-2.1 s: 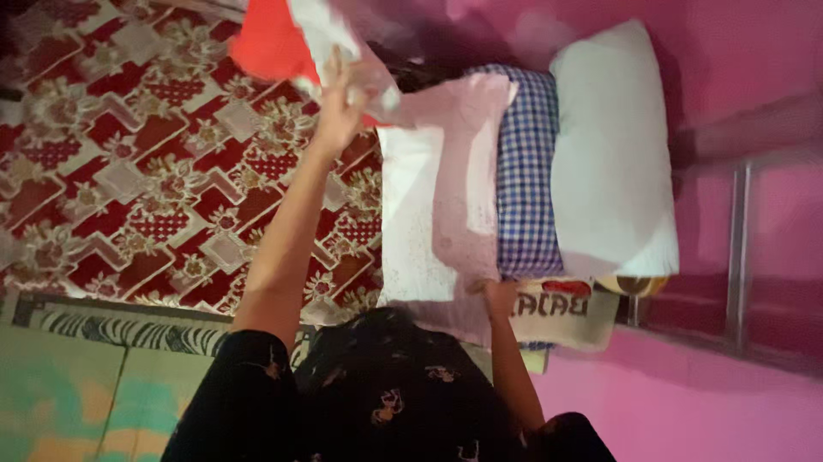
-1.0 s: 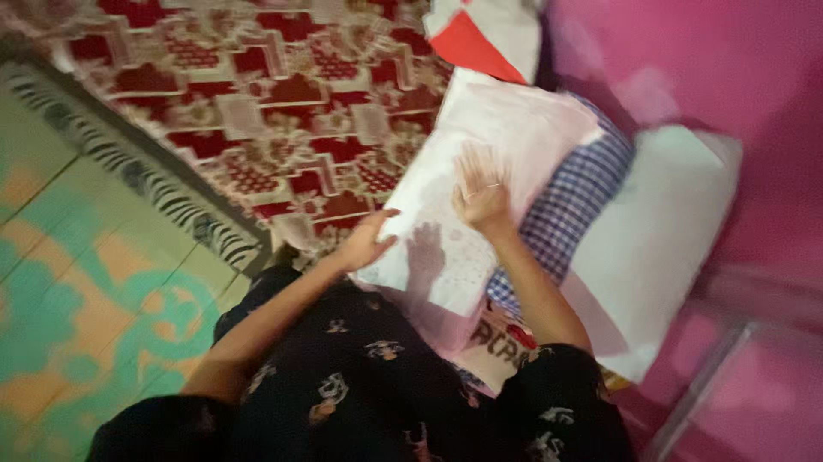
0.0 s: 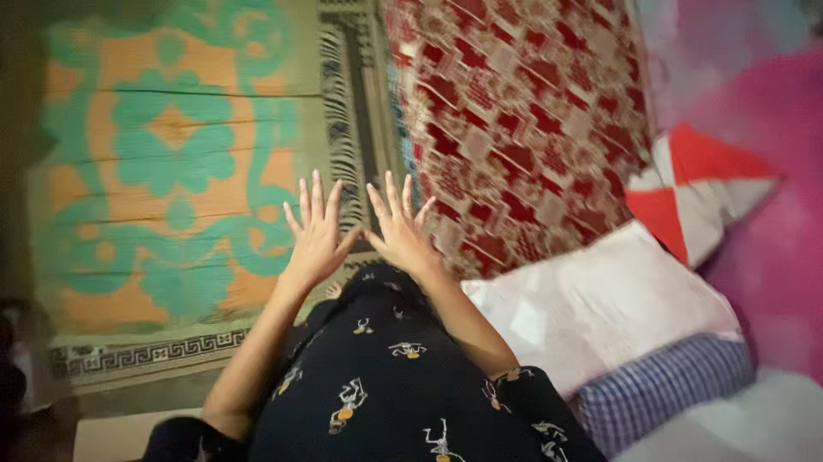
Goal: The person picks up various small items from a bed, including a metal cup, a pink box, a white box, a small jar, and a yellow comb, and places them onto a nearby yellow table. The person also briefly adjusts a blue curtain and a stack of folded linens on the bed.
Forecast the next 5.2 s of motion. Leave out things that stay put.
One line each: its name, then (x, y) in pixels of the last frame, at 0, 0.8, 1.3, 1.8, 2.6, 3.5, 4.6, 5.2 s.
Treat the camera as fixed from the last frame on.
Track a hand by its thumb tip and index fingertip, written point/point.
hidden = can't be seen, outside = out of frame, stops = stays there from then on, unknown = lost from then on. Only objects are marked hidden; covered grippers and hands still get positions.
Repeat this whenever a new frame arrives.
left hand: (362, 231)/(338, 184) (169, 263)/(114, 246) (236, 102)/(193, 60) outside outside outside outside outside
right hand: (365, 238)/(372, 189) (184, 267)/(144, 231) (246, 105)/(236, 54) (203, 11)/outside outside outside outside outside

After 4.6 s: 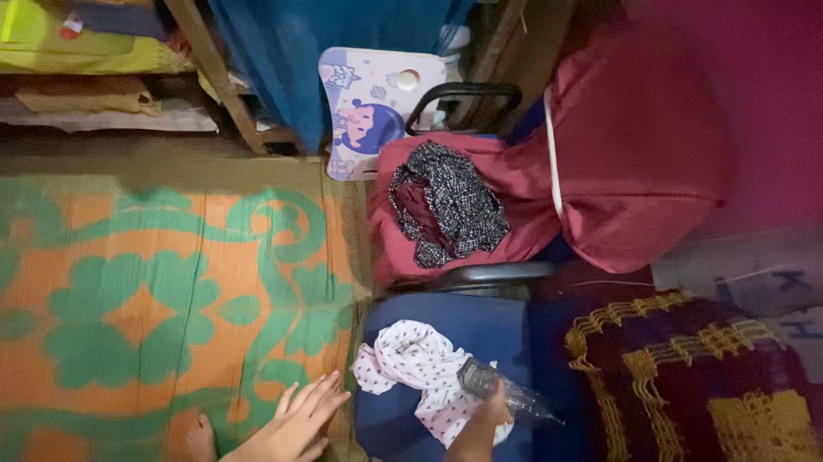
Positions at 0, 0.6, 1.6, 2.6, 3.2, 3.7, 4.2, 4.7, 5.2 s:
translucent grey water bottle: (504, 391) (235, 359) outside outside outside outside outside outside outside
left hand: (320, 444)/(340, 394) (107, 435)/(76, 364) outside outside outside outside outside outside outside
right hand: (458, 369)/(486, 371) (208, 385)/(248, 340) outside outside outside outside outside outside outside

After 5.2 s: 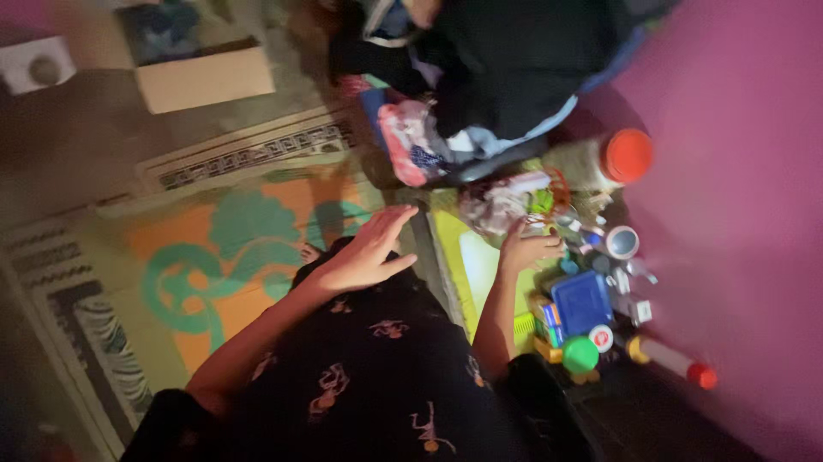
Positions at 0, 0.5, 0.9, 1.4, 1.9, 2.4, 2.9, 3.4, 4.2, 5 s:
left hand: (412, 259)/(412, 209) (149, 263)/(86, 226) outside outside outside outside outside outside outside outside
right hand: (516, 217)/(550, 229) (199, 224)/(199, 197) (23, 295)/outside outside outside outside outside outside outside outside

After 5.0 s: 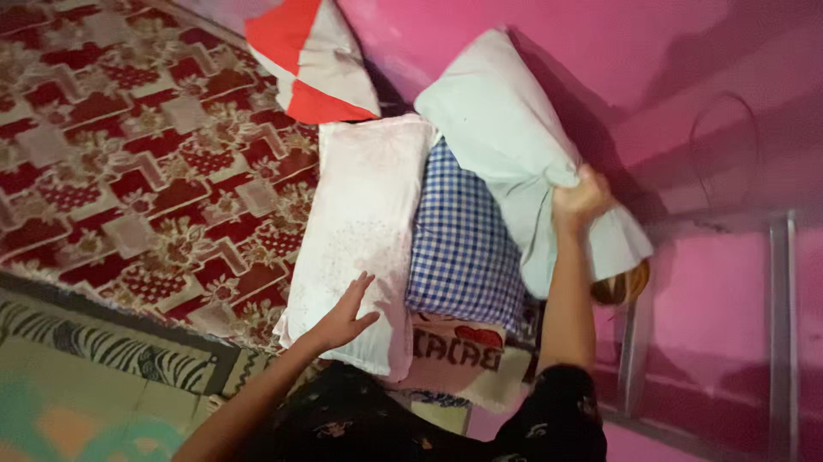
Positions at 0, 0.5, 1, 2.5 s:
light grey pillow: (527, 154) (452, 134) hidden hidden
left hand: (374, 315)/(368, 275) (251, 311)/(202, 269) outside outside
right hand: (561, 171)/(576, 170) (281, 183)/(267, 131) outside outside

